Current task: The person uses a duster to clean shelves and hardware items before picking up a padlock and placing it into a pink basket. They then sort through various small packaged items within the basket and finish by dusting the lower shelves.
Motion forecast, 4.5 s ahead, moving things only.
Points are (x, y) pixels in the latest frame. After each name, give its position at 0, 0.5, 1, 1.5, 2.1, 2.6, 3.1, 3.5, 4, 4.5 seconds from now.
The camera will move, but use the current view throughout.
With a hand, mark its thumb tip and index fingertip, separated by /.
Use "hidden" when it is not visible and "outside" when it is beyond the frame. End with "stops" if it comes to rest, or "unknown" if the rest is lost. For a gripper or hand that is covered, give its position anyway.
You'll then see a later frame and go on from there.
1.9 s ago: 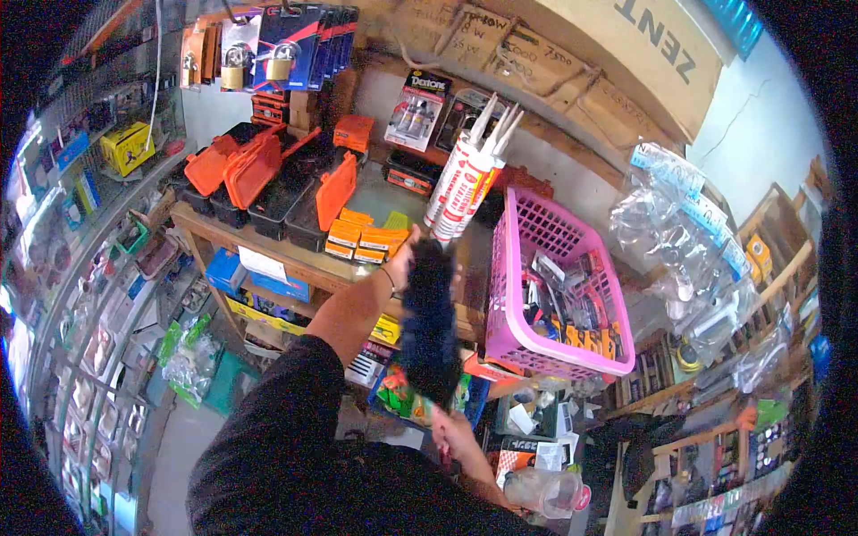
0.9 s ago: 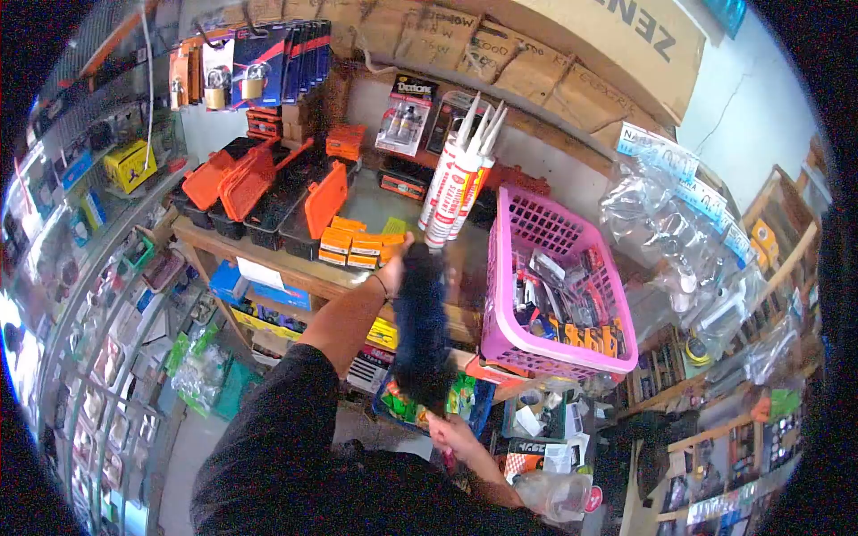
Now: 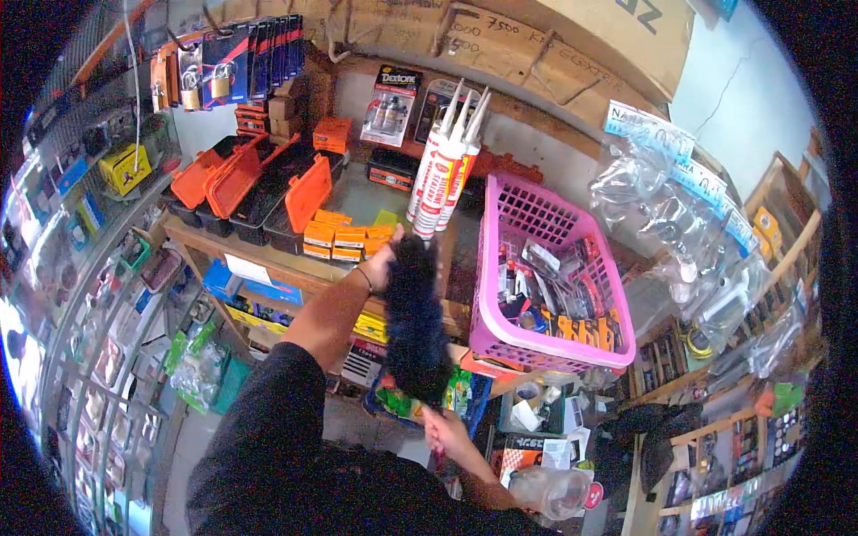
black feather duster with pink handle: (417, 326) (402, 333) (414, 331) (435, 330) (415, 330) (410, 331) (414, 333) (431, 325) (418, 327) (410, 330)
right hand: (426, 408)/(435, 429) (413, 412)/(422, 435) (397, 411)/(404, 431) (407, 407)/(414, 425) (412, 412)/(416, 426) (414, 409)/(420, 430) (415, 410)/(420, 432) (419, 405)/(425, 430) (421, 407)/(429, 430) (421, 411)/(432, 433)

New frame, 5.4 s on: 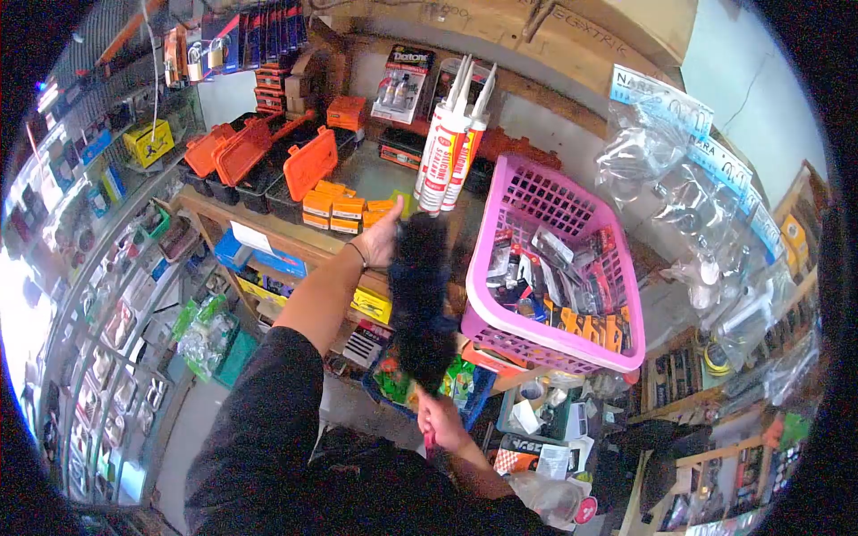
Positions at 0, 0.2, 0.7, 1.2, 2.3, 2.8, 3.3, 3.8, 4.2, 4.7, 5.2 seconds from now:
black feather duster with pink handle: (422, 306) (401, 311) (411, 308) (427, 298) (385, 307) (443, 306) (434, 255) (446, 251) stops
brass padlock on blue card: (420, 245) (419, 245) (413, 240) (406, 235) hidden (405, 238) (359, 325) (298, 298) (224, 137) (215, 20) (206, 18)
left hand: (405, 197)/(440, 228) (400, 194)/(436, 227) (401, 194)/(438, 224) (401, 194)/(439, 224) (402, 200)/(433, 233) (380, 202)/(410, 218) (359, 291)/(378, 312) (288, 284)/(299, 284) (188, 127)/(191, 123) (171, 40)/(165, 19) (156, 51)/(155, 25)
right hand: (418, 393)/(427, 418) (414, 395)/(422, 423) (414, 391)/(422, 417) (417, 385)/(424, 410) (368, 392)/(373, 414) (412, 381)/(403, 401) (419, 306)/(439, 291) (349, 278)/(375, 244) (198, 194)/(164, 126) (189, 58)/(162, 13) (175, 59)/(179, 5)

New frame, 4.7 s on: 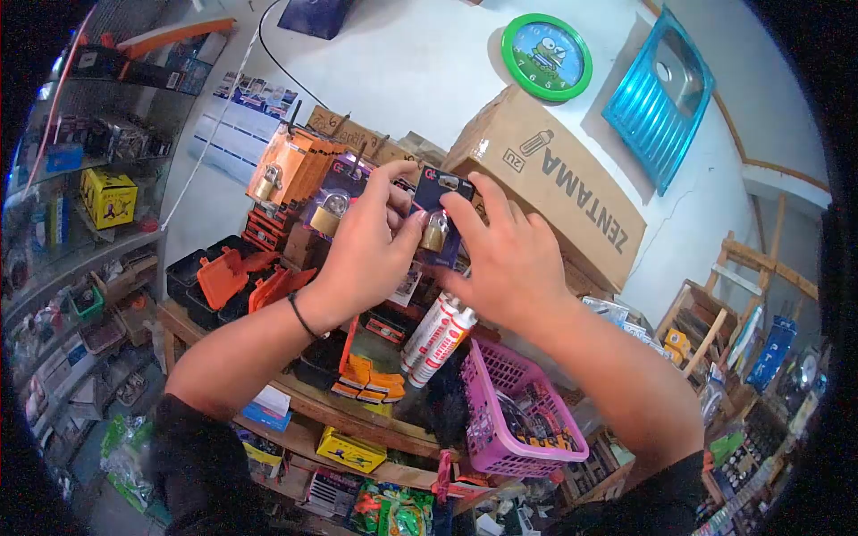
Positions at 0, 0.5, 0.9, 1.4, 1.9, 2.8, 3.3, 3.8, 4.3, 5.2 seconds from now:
black feather duster with pink handle: (448, 415) (448, 415) (448, 415) (448, 415) (448, 415) (448, 415) (448, 415) (448, 415) (448, 415) (441, 439)
brass padlock on blue card: (438, 220) (423, 205) (398, 226) stops
brass padlock on blue card: hidden hidden hidden hidden (511, 441) (511, 441) (511, 441) (512, 435) (501, 399) (365, 472)
left hand: (416, 216)/(412, 178) (401, 216)/(406, 177) (371, 238)/(374, 218) (293, 461)/(297, 464) (453, 469)/(451, 466) (520, 435)/(518, 430) (506, 434)/(504, 416) (506, 425)/(508, 418) (496, 390)/(490, 392) (364, 451)/(381, 461)
right hand: (450, 268)/(461, 201) (431, 253)/(445, 188) (411, 266)/(419, 208) (449, 470)/(454, 443) (575, 460)/(577, 461) (556, 444)/(558, 448) (560, 440)/(557, 445) (556, 442)/(557, 449) (560, 440)/(562, 447) (453, 495)/(437, 504)

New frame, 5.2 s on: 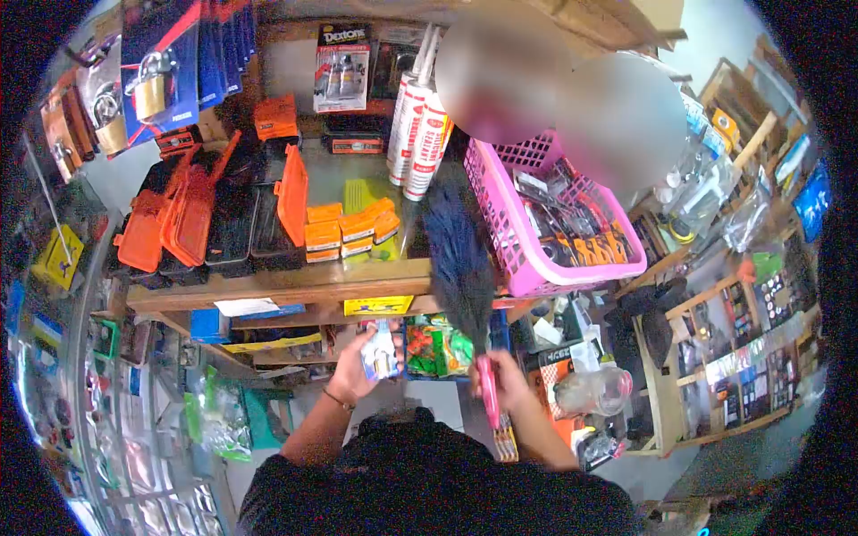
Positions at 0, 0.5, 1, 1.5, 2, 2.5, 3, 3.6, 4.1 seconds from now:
black feather duster with pink handle: (463, 268) (458, 303) (457, 303) (449, 300) (436, 310) (435, 311) (434, 311) (449, 296) (444, 306)
brass padlock on blue card: (381, 351) (397, 314) (417, 289) (437, 264) (457, 239) (461, 242) (464, 247) stops
left hand: (370, 327)/(395, 328) (373, 281)/(413, 290) (421, 202)/(470, 220) (424, 201)/(471, 215) (420, 204)/(469, 214) (429, 206)/(472, 218) stops
right hand: (492, 345)/(476, 359) (486, 385)/(481, 400) (486, 385)/(486, 406) (487, 372)/(485, 394) (485, 374)/(487, 394) (478, 372)/(482, 392) (473, 378)/(479, 397) (475, 372)/(478, 392) (480, 377)/(481, 394)

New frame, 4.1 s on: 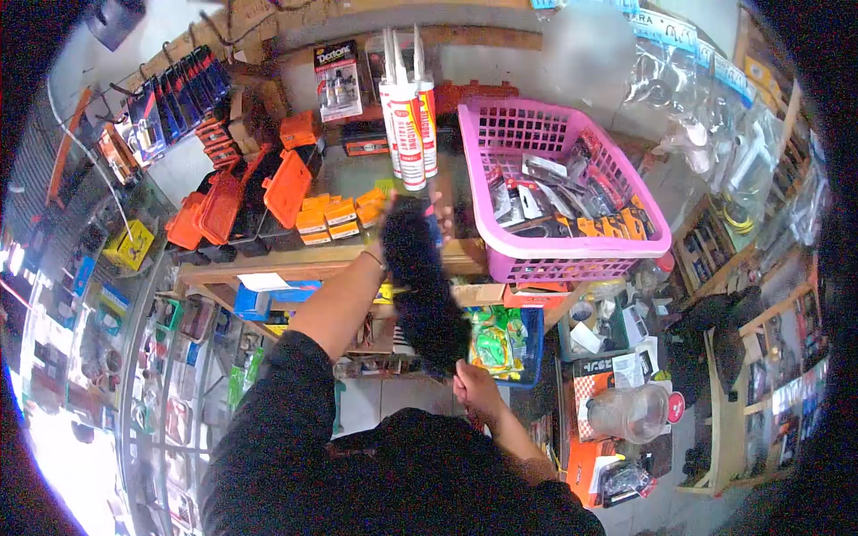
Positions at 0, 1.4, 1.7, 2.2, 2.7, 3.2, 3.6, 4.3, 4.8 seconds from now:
black feather duster with pink handle: (425, 288) (430, 290) (439, 287) (415, 293) (428, 289) (425, 290) (453, 287) (434, 287) (423, 289)
brass padlock on blue card: (432, 225) hidden hidden hidden hidden hidden (407, 235) hidden hidden
right hand: (455, 367)/(459, 387) (452, 370)/(456, 396) (456, 365)/(458, 392) (450, 366)/(452, 393) (447, 366)/(445, 394) (441, 368)/(438, 398) (460, 366)/(460, 394) (449, 369)/(449, 397) (449, 366)/(449, 395)

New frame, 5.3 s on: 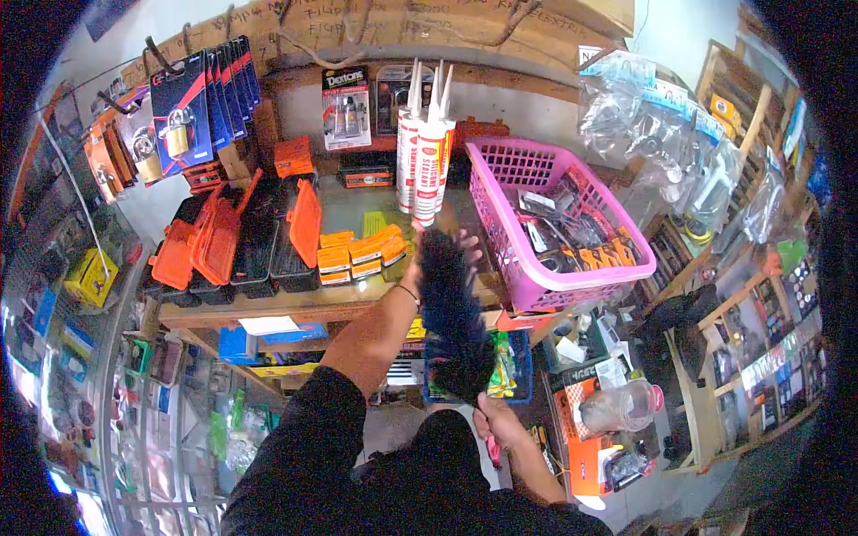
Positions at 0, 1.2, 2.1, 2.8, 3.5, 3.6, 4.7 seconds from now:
black feather duster with pink handle: (454, 322) (458, 322) (451, 322) (475, 308) (444, 319) (473, 308) (450, 330)
left hand: (414, 221)/(467, 231) (412, 224)/(463, 231) (393, 241)/(448, 229) (388, 241)/(438, 230) (386, 242)/(443, 230) (392, 240)/(442, 230) (396, 239)/(451, 235)
right hand: (482, 392)/(484, 418) (490, 392)/(495, 417) (509, 369)/(519, 387) (515, 365)/(528, 387) (507, 374)/(520, 395) (510, 370)/(520, 394) (503, 388)/(515, 408)

